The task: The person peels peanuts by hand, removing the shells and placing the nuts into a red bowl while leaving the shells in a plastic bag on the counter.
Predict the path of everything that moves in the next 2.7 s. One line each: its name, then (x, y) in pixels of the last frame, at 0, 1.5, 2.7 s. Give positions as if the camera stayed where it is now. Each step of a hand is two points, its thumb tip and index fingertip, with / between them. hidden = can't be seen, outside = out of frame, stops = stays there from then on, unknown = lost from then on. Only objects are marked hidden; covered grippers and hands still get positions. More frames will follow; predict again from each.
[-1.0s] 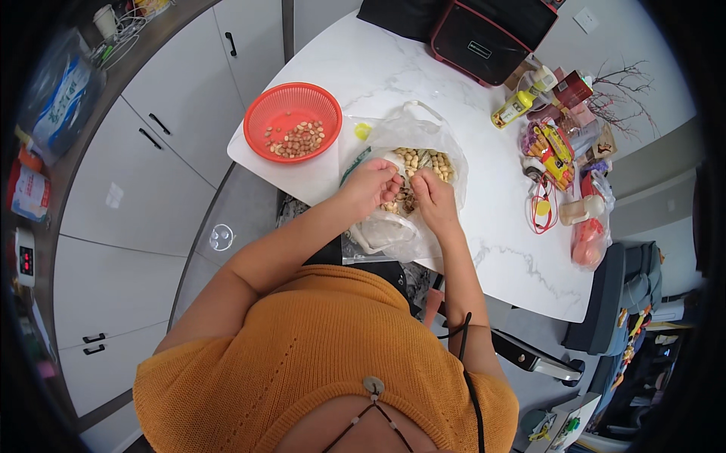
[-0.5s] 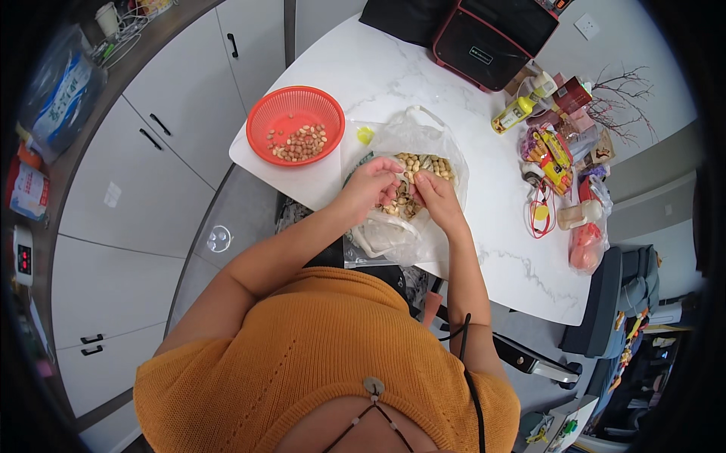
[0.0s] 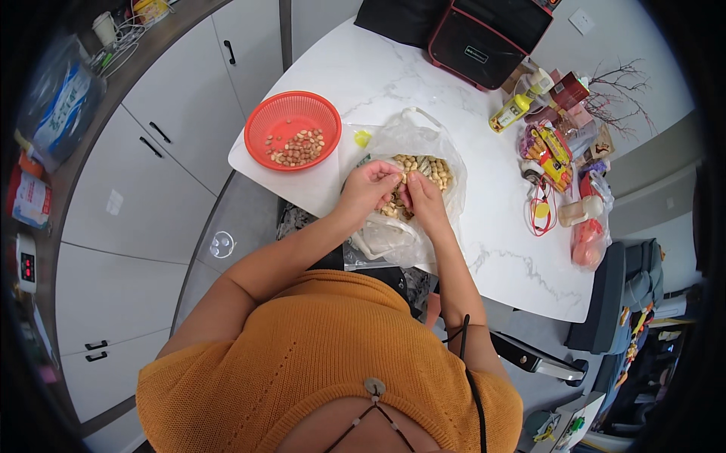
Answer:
right hand: (410, 174)/(402, 191) (406, 184)/(404, 188) (410, 178)/(406, 174)

